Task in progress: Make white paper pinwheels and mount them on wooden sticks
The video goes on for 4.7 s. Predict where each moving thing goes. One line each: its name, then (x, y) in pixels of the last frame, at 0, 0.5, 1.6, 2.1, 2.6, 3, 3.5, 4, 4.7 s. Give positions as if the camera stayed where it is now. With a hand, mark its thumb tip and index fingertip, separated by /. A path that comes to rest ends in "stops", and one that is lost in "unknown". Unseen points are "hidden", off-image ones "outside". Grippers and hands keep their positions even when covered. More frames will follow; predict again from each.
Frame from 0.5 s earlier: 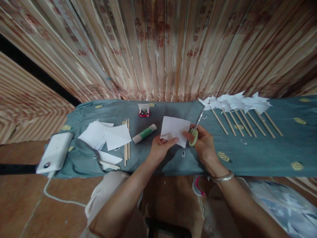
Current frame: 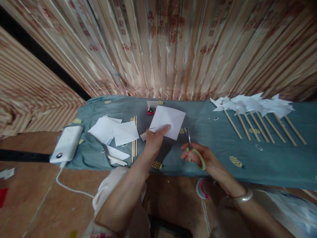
creased white paper square: (167, 122) (171, 123) (169, 123) (173, 125) (173, 125) (175, 126) (176, 127) (175, 126) (170, 122)
green-handled scissors: (192, 149) (186, 155) (185, 154) (187, 152) (186, 152) (187, 151) (187, 151) (187, 150) (190, 157)
left hand: (172, 125)/(168, 124) (174, 127)/(171, 125) (173, 127)/(169, 126) (174, 131)/(170, 131) (174, 131)/(171, 130) (175, 133)/(172, 132) (176, 133)/(173, 134) (176, 133)/(173, 133) (170, 125)/(167, 123)
right hand: (185, 152)/(183, 151) (180, 162)/(178, 159) (178, 162)/(179, 158) (180, 161)/(180, 157) (180, 160)/(180, 156) (180, 159)/(180, 156) (180, 158)/(180, 155) (179, 158)/(181, 156) (187, 168)/(185, 163)

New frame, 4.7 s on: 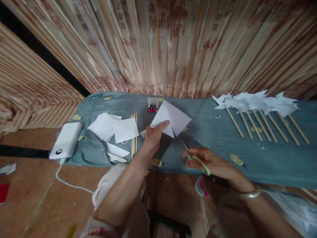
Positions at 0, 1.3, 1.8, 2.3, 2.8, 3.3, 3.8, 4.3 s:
creased white paper square: (171, 119) (193, 133) (193, 123) (166, 115) stops
green-handled scissors: (191, 155) (217, 121) (220, 118) (192, 127) (180, 146) stops
left hand: (171, 122)/(168, 120) (182, 138)/(179, 145) (182, 130)/(180, 131) (164, 117)/(163, 117) (161, 115)/(161, 116) (162, 116)/(161, 117) stops
right hand: (188, 166)/(185, 161) (200, 127)/(205, 124) (203, 119)/(208, 118) (189, 124)/(182, 128) (173, 152)/(171, 150) (173, 153)/(172, 151) stops

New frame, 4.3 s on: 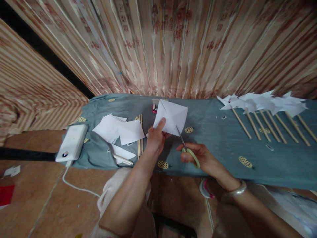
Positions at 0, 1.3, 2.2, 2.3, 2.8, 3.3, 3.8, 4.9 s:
creased white paper square: (170, 117) (174, 120) (175, 121) (175, 121) (175, 121) (175, 121) (170, 119) (188, 140)
green-handled scissors: (186, 147) (187, 146) (188, 146) (188, 146) (187, 145) (187, 145) (187, 149) (213, 133)
left hand: (169, 118)/(166, 120) (171, 120)/(170, 122) (173, 120)/(171, 123) (173, 120)/(171, 123) (172, 121)/(171, 123) (172, 121)/(171, 123) (168, 119)/(166, 120) (187, 137)/(183, 140)
right hand: (179, 156)/(178, 152) (180, 153)/(180, 152) (180, 152)/(181, 152) (180, 152)/(180, 152) (179, 153)/(180, 151) (178, 153)/(180, 152) (180, 156)/(181, 157) (201, 138)/(202, 133)

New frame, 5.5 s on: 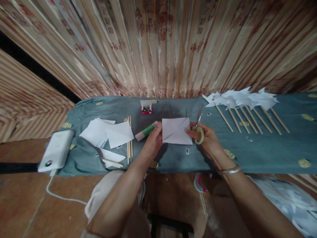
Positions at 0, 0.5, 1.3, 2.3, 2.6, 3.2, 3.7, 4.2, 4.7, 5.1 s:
creased white paper square: (176, 131) (169, 128) (161, 122) (162, 122) (162, 121) (163, 123) stops
green-handled scissors: (198, 126) (190, 127) (178, 147) stops
left hand: (163, 123)/(173, 127) (174, 132)/(170, 129) (165, 128)/(161, 127) (165, 128)/(161, 127) (165, 128)/(161, 126) (165, 129)/(162, 127) (166, 129)/(162, 128) (166, 130)/(163, 129) stops
right hand: (185, 131)/(190, 128) (178, 130)/(182, 129) (173, 153)/(173, 156) (173, 154)/(175, 156) stops

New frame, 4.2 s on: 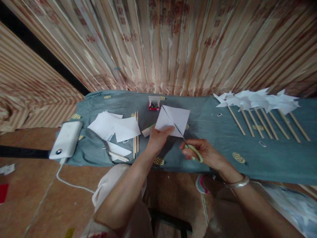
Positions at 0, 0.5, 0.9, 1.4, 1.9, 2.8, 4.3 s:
creased white paper square: (172, 121) (173, 122) (173, 122) (173, 121) (173, 121) hidden (180, 138)
green-handled scissors: (187, 145) (188, 145) (187, 144) (187, 144) (188, 144) (211, 139) (217, 145)
right hand: (181, 152)/(182, 153) (181, 152)/(183, 153) (181, 151)/(183, 153) (181, 151)/(183, 153) (180, 153)/(183, 153) (208, 146)/(216, 141) (185, 141)/(181, 134)

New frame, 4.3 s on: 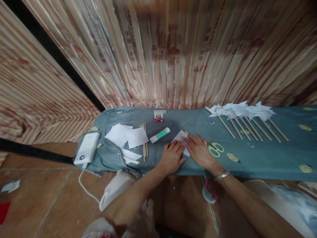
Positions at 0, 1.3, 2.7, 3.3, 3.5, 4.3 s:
creased white paper square: (182, 143) (178, 143) (183, 150) (183, 141) stops
green and white glue stick: (160, 135) (160, 135) (158, 133) (181, 133) (186, 129) (197, 127)
white glue stick cap: (154, 139) (154, 139) (154, 135) (172, 132) (175, 132) (171, 132)
left hand: (186, 159)/(185, 147) (184, 160)/(186, 154) (186, 157)/(187, 156) (175, 131)/(174, 128) (181, 134)/(178, 131) (174, 135)/(173, 133)
right hand: (187, 145)/(183, 139) (173, 130)/(172, 126) (164, 134)/(162, 133) (183, 140)/(183, 134) (191, 135)/(191, 129) (199, 126)/(196, 133)

